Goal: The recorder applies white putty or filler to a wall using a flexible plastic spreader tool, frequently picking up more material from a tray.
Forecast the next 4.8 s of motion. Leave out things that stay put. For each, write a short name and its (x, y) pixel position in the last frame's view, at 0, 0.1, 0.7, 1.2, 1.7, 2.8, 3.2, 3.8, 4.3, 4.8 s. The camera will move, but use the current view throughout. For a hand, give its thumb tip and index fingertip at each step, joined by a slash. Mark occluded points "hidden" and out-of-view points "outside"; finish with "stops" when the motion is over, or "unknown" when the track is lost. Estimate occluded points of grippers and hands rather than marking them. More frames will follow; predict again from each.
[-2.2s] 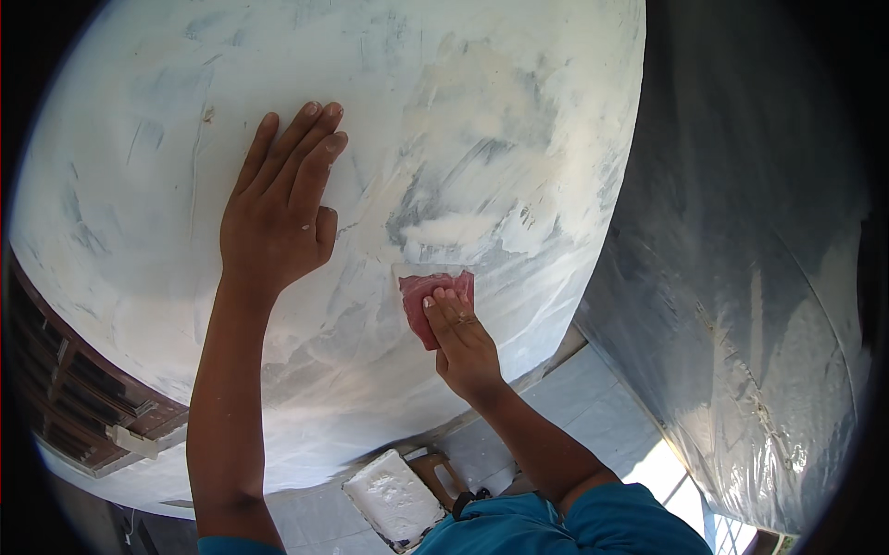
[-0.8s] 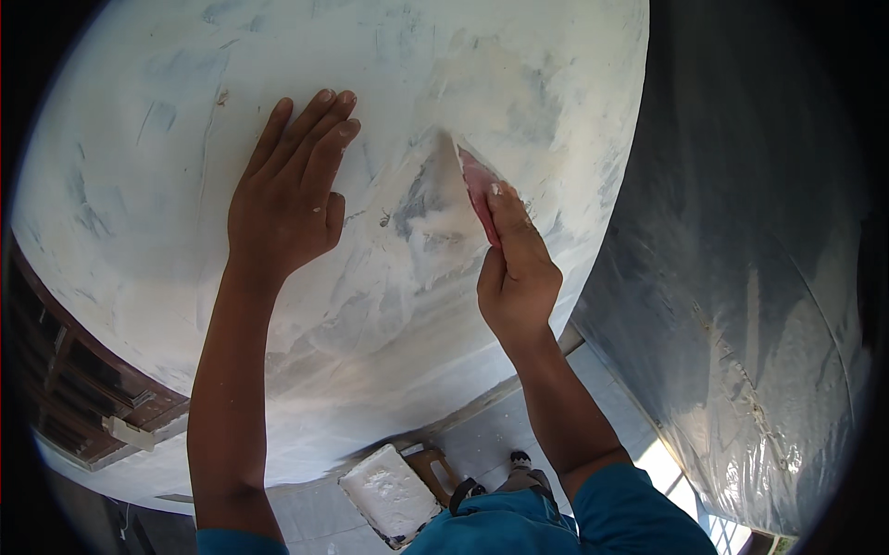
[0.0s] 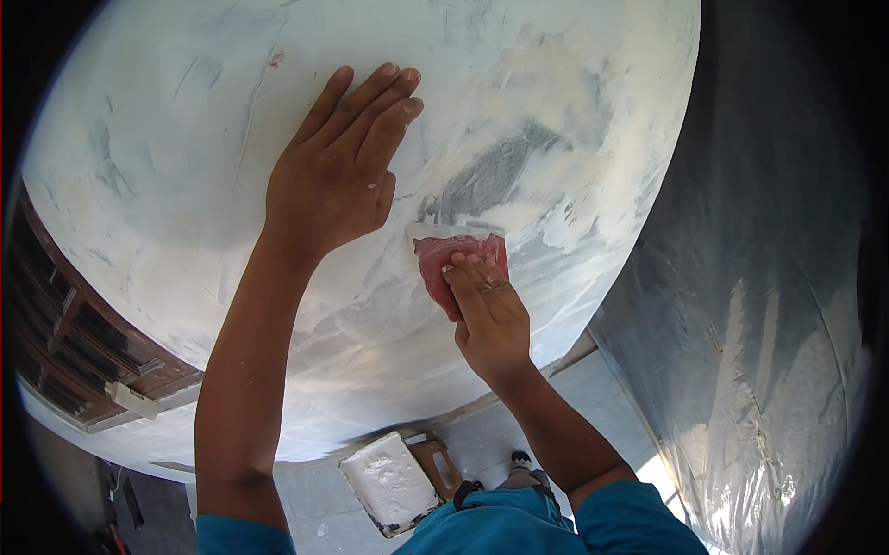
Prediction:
red plastic putty spreader: (458, 264) (469, 235) (494, 196) (479, 204) (467, 202) (497, 195) (432, 308) (478, 246) (464, 295) (457, 286)
right hand: (470, 283)/(451, 255) (492, 266)/(475, 231) (498, 253)/(483, 211) (477, 261)/(463, 217) (463, 253)/(455, 207) (483, 258)/(476, 209) (442, 331)/(425, 298) (488, 289)/(475, 249) (473, 320)/(456, 290) (465, 307)/(448, 279)

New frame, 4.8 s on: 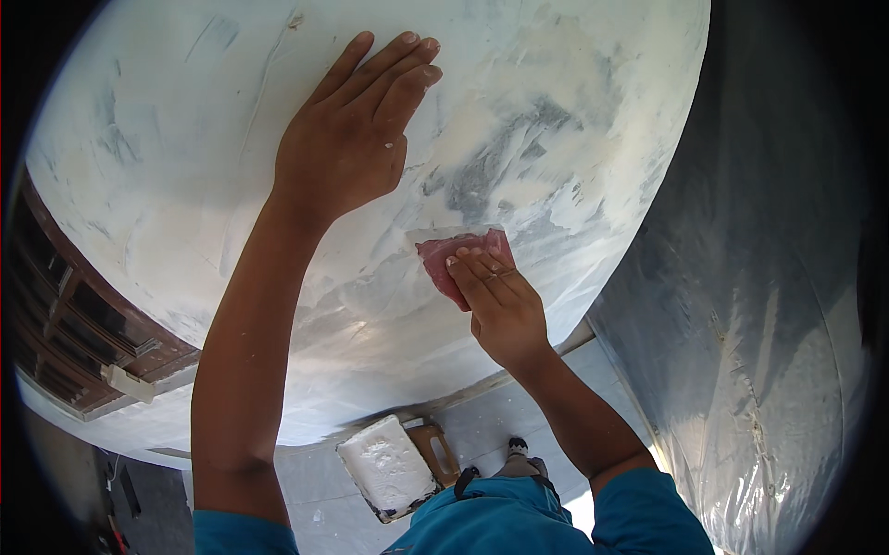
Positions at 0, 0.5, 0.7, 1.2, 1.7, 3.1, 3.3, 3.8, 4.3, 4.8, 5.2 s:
red plastic putty spreader: (464, 261) (457, 253) (520, 148) (515, 212) (447, 269) (484, 249) (499, 159) (500, 141) (485, 201) (432, 274) (414, 225)
left hand: (375, 109)/(425, 76) (372, 113)/(420, 75) (335, 158)/(374, 104) (297, 184)/(328, 123) stops
right hand: (472, 283)/(455, 253) (465, 274)/(450, 246) (522, 196)/(504, 156) (529, 254)/(511, 219) (442, 299)/(430, 266) (491, 287)/(482, 250) (495, 221)/(496, 168) (496, 211)/(488, 161) (491, 247)/(472, 210) (442, 297)/(421, 266) (411, 259)/(395, 229)

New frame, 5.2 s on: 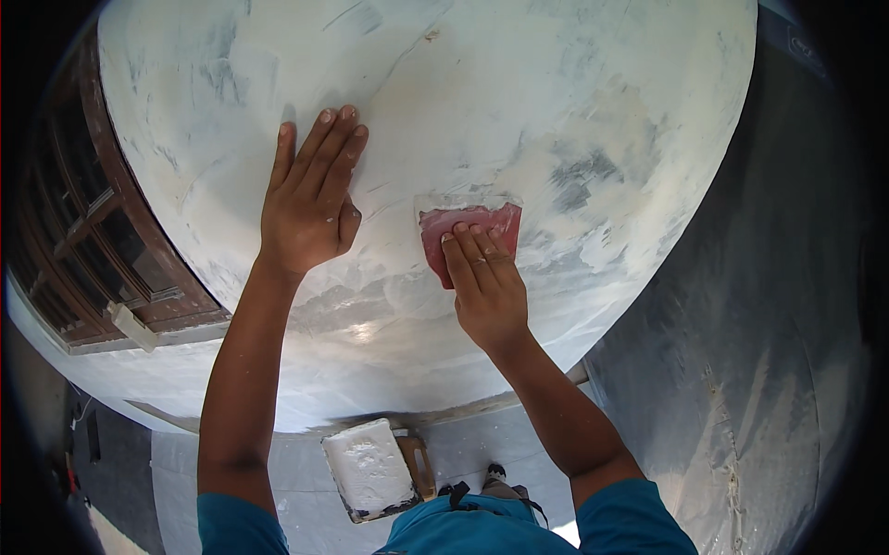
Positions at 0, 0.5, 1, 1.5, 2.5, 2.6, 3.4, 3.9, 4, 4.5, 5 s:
red plastic putty spreader: (469, 234) (464, 178) (441, 165) (445, 223) (457, 265) (462, 268) (467, 221) (504, 229) (512, 180) (476, 294) (465, 311)
left hand: (333, 188)/(366, 125) (328, 192)/(356, 127) (323, 195)/(349, 130) (326, 198)/(351, 131) (333, 197)/(355, 147) (333, 197)/(355, 148) (307, 193)/(321, 138) (302, 195)/(319, 139) (299, 197)/(315, 141) (296, 195)/(313, 137) (301, 204)/(317, 144)
right hand: (460, 264)/(453, 234) (455, 222)/(449, 182) (439, 200)/(431, 155) (454, 249)/(434, 219) (466, 275)/(445, 251) (466, 290)/(445, 268) (487, 246)/(458, 216) (520, 257)/(502, 223) (527, 215)/(512, 169) (481, 317)/(468, 289) (465, 334)/(451, 304)

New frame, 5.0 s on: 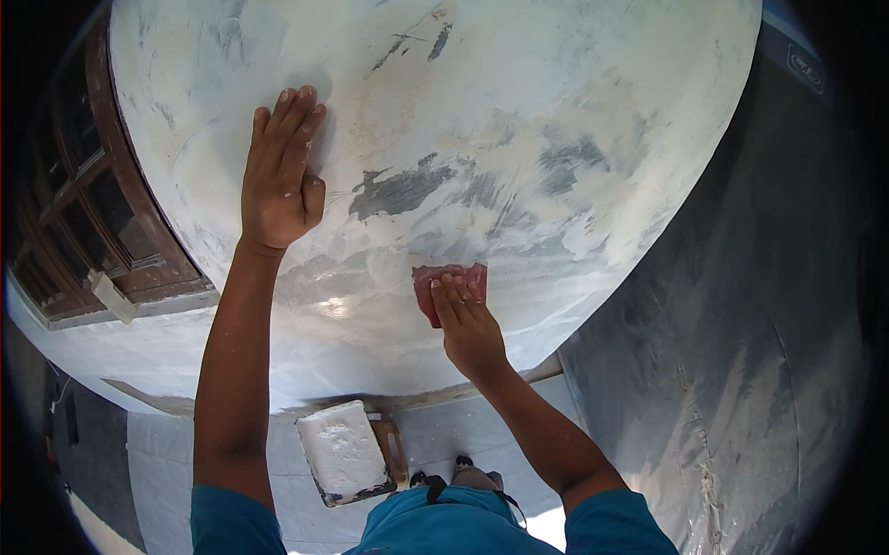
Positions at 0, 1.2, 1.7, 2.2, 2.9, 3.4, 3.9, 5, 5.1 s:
red plastic putty spreader: (449, 289) (394, 460) (355, 445) (355, 449) (367, 478) (366, 475) (370, 477) (380, 455) (395, 446)
left hand: (297, 169)/(319, 109) (338, 527)/(332, 524) (346, 521)/(339, 517) (342, 513)/(342, 511) (341, 512)/(342, 510) (340, 512)/(340, 511) (348, 486)/(343, 482) (321, 539)/(320, 537) (315, 524)/(315, 522)
right hand: (447, 312)/(436, 281) (395, 456)/(395, 453) (360, 453)/(361, 448) (359, 456)/(358, 452) (372, 471)/(368, 465) (374, 469)/(370, 465) (377, 470)/(373, 467) (389, 453)/(381, 445) (406, 446)/(397, 433)

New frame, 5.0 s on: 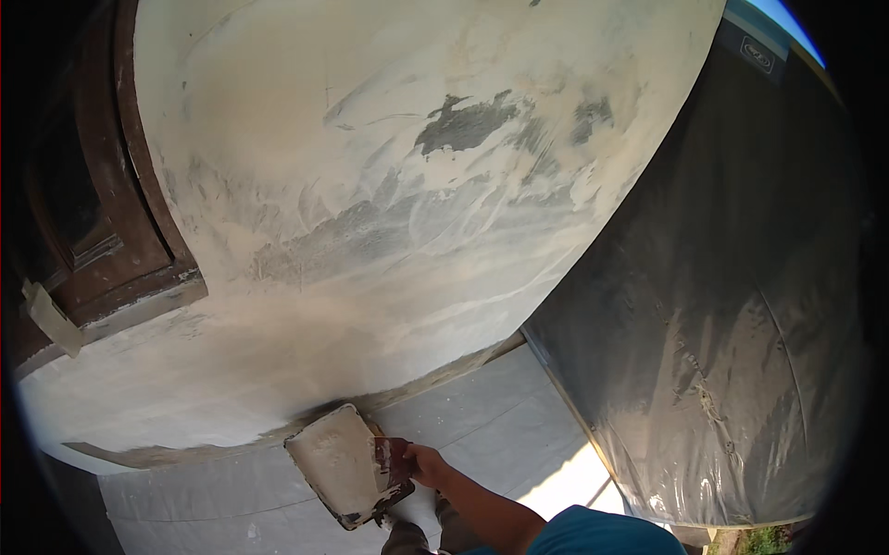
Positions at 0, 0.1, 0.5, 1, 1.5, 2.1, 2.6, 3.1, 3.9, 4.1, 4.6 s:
red plastic putty spreader: (393, 458) (411, 443) (541, 292) (606, 148) (546, 188) (549, 164) (559, 145) (594, 122) (533, 201) (579, 173) (539, 210)
left hand: outside outside/(336, 554) (325, 510)/(327, 514) (389, 512)/(389, 512) (401, 499)/(403, 500) (436, 383)/(433, 380) (448, 252)/(452, 215) stops
right hand: (403, 453)/(390, 448) (424, 438)/(407, 429) (555, 301)/(550, 285) (613, 168)/(612, 153) (538, 215)/(544, 182) (536, 191)/(544, 160) (543, 171)/(555, 139) (582, 153)/(597, 118) (529, 229)/(529, 203) (583, 206)/(585, 174) (542, 240)/(536, 214)

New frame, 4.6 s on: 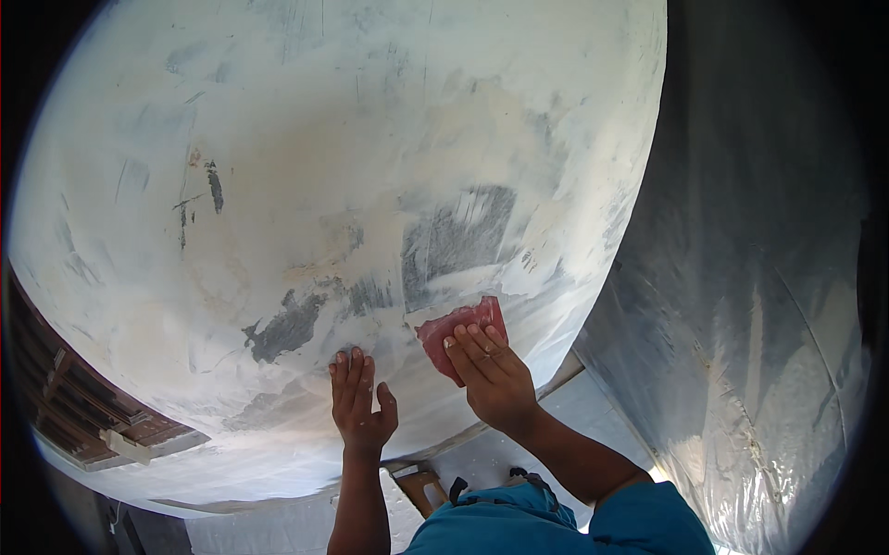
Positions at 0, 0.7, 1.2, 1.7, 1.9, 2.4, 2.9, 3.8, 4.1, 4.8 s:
red plastic putty spreader: (460, 332) (502, 321) (496, 336) (516, 321) (557, 256) (482, 334) (466, 314) (598, 232) (546, 289) (521, 334)
right hand: (470, 364)/(450, 343) (514, 346)/(507, 321) (502, 357)/(500, 331) (519, 346)/(514, 317) (555, 298)/(558, 258) (495, 356)/(484, 325) (476, 342)/(462, 309) (600, 269)/(599, 233) (547, 314)/(542, 288) (534, 350)/(525, 325)

